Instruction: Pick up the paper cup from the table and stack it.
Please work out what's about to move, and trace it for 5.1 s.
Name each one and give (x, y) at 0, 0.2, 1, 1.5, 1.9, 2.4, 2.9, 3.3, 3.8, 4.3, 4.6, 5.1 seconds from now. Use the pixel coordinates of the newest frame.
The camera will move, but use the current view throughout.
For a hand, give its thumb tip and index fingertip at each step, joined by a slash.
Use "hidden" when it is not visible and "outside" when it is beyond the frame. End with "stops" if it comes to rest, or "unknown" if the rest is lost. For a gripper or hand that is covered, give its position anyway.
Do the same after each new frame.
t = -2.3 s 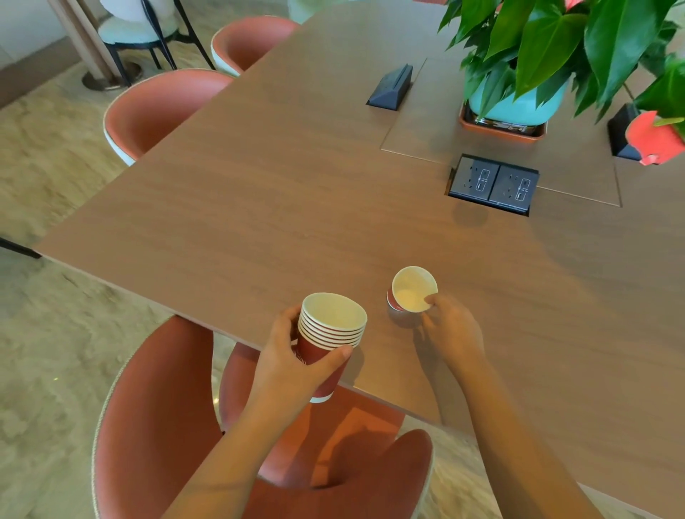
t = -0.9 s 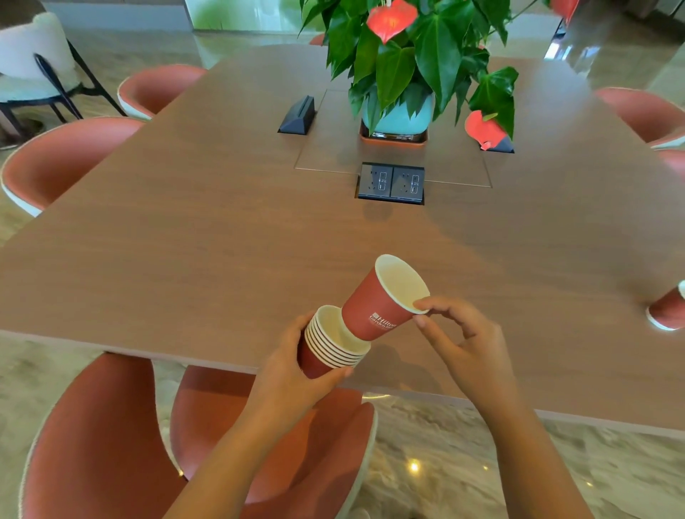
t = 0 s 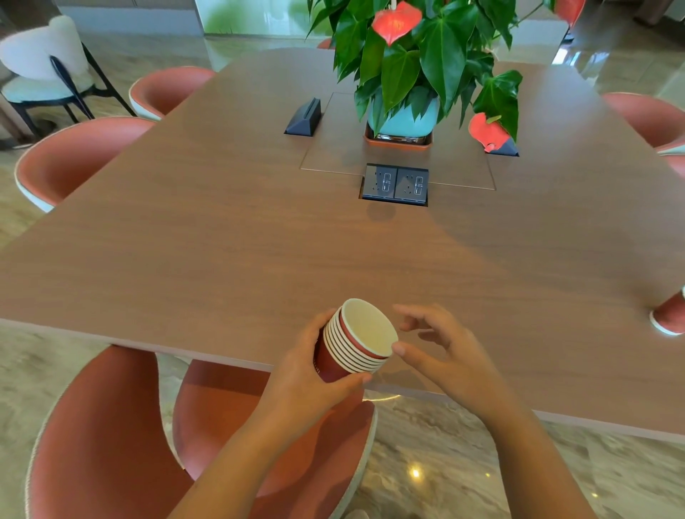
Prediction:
stack of red paper cups: (345, 347) (345, 348) (307, 408) outside outside hidden hidden hidden hidden hidden hidden hidden
red paper cup: (363, 332) (367, 334) (329, 399) hidden hidden hidden hidden hidden hidden hidden hidden hidden
left hand: (371, 380)/(348, 312) (376, 382)/(353, 310) (331, 462)/(323, 369) outside/(228, 486) outside unknown
right hand: (394, 345)/(388, 307) (380, 353)/(375, 304) (318, 424)/(334, 366) outside/(287, 506) outside unknown

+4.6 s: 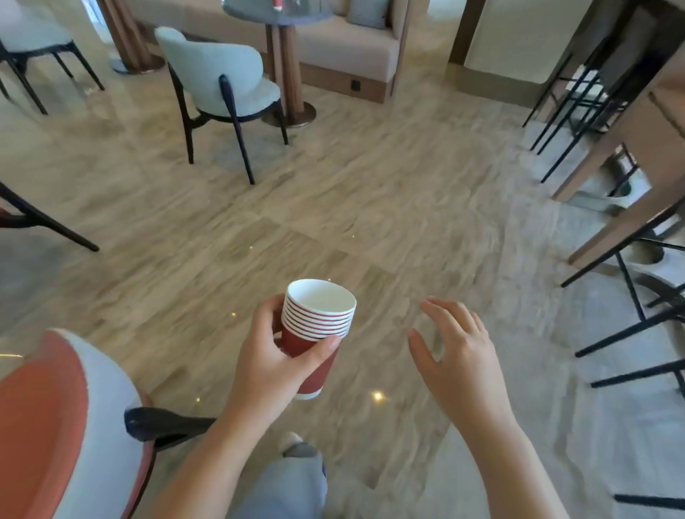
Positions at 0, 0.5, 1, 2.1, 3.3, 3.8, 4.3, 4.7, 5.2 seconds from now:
stack of red paper cups: (315, 333) (189, 179) (109, 152) outside outside outside outside outside outside
left hand: (338, 345)/(301, 299) (208, 185)/(179, 164) (123, 148)/(92, 146) outside outside outside outside outside outside
right hand: (410, 334)/(422, 306) (259, 179)/(263, 161) (170, 142)/(169, 130) outside outside outside outside outside outside

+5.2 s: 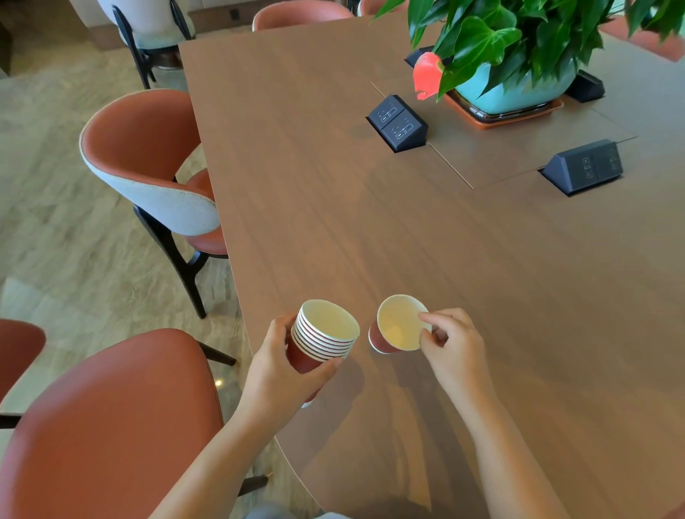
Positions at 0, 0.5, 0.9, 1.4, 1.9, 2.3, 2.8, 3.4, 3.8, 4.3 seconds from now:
stack of red paper cups: (319, 342) (334, 344) (343, 347) (359, 347) (366, 341) (373, 344) (367, 343) (336, 387) (268, 518) outside
red paper cup: (398, 324) (406, 297) (392, 319) (391, 326) (388, 326) (393, 330) (389, 329) hidden hidden hidden
left hand: (341, 363)/(308, 314) (355, 375)/(328, 316) (363, 381)/(343, 310) (387, 385)/(367, 310) (386, 385)/(364, 307) (392, 387)/(368, 308) (389, 388)/(368, 309) (351, 423)/(328, 357) outside/(279, 464) outside
right hand: (428, 333)/(418, 317) (441, 305)/(434, 284) (428, 322)/(419, 303) (419, 331)/(406, 313) (400, 337)/(401, 295) (385, 357)/(393, 296) (377, 352)/(389, 298) (419, 431)/(442, 392) outside outside

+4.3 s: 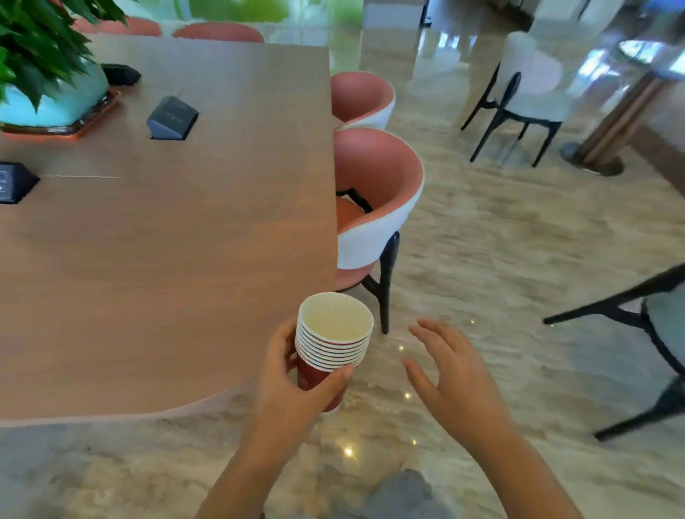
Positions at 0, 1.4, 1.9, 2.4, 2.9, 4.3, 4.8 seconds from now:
stack of red paper cups: (331, 346) outside outside outside outside outside outside
left hand: (354, 380)/(313, 320) outside outside outside outside outside outside
right hand: (405, 363)/(409, 329) outside outside outside outside outside outside

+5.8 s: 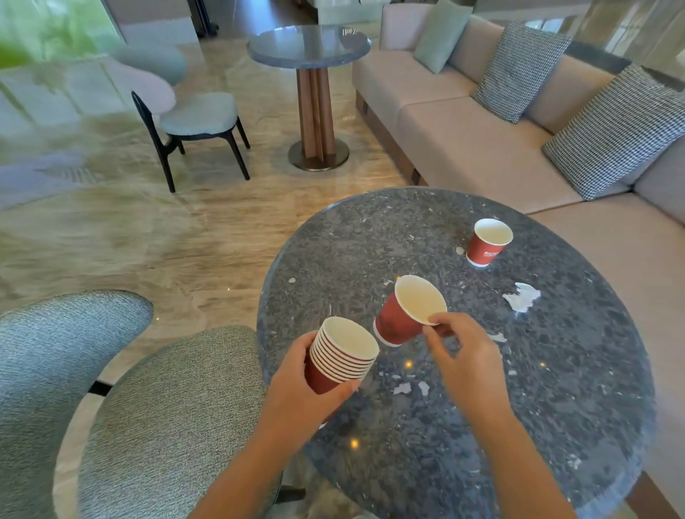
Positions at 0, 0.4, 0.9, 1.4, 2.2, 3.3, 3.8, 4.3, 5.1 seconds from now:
stack of red paper cups: (338, 361) (341, 369) (350, 384) (357, 403) (322, 398) (257, 368) (389, 328) (453, 279) (447, 262)
red paper cup: (408, 311) (402, 314) (396, 336) (388, 362) (347, 379) hidden hidden hidden hidden
left hand: (360, 386)/(331, 335) (364, 397)/(334, 347) (372, 413)/(346, 359) (381, 440)/(357, 368) (342, 446)/(318, 366) (261, 419)/(261, 341) (407, 350)/(378, 303) (471, 295)/(438, 259) (464, 278)/(439, 247)
right hand: (425, 330)/(428, 319) (430, 335)/(432, 324) (414, 372)/(419, 358) (417, 394)/(411, 379) (343, 409)/(353, 359) (293, 400)/(323, 359) (467, 336)/(465, 321) (518, 275)/(513, 265) (495, 252)/(497, 243)

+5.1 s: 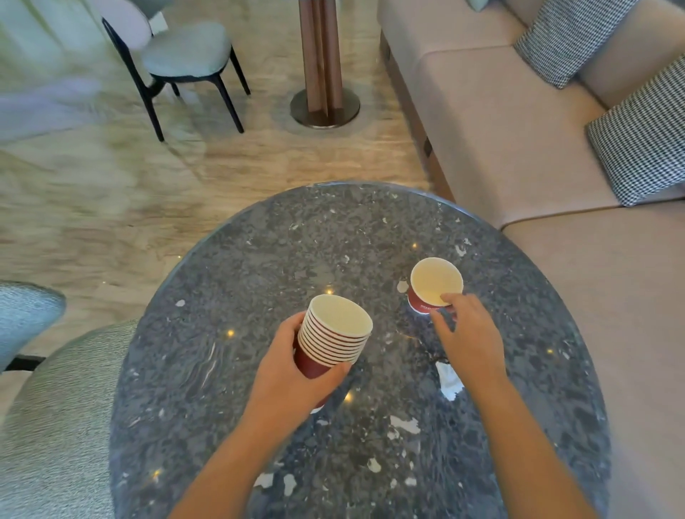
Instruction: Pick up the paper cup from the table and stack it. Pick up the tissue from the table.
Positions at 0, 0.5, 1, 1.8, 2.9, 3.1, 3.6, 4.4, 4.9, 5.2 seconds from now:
stack of red paper cups: (330, 342) (321, 396) (311, 449) (308, 484) (343, 489) (345, 492) (343, 468) (349, 389) (359, 390) (354, 403)
red paper cup: (432, 286) (421, 336) (427, 370) (357, 441) (378, 470) (380, 472) hidden hidden hidden hidden
crumpled white tissue: (448, 380) (448, 380) (448, 380) (448, 380) (448, 380) (448, 380) (448, 380) (455, 374) (451, 390) (446, 408)
left hand: (350, 368)/(322, 318) (344, 426)/(313, 372) (335, 488)/(305, 423) outside/(307, 446) outside/(330, 426) outside/(334, 436) outside/(334, 434) (367, 429)/(340, 364) (377, 430)/(350, 367) (374, 446)/(344, 379)
right hand: (434, 309)/(442, 295) (432, 364)/(435, 351) (463, 426)/(462, 409) (394, 512)/(377, 466) outside/(381, 456) outside/(386, 462) outside/(407, 440) (448, 378)/(460, 362) (441, 390)/(445, 387) (442, 408)/(439, 402)

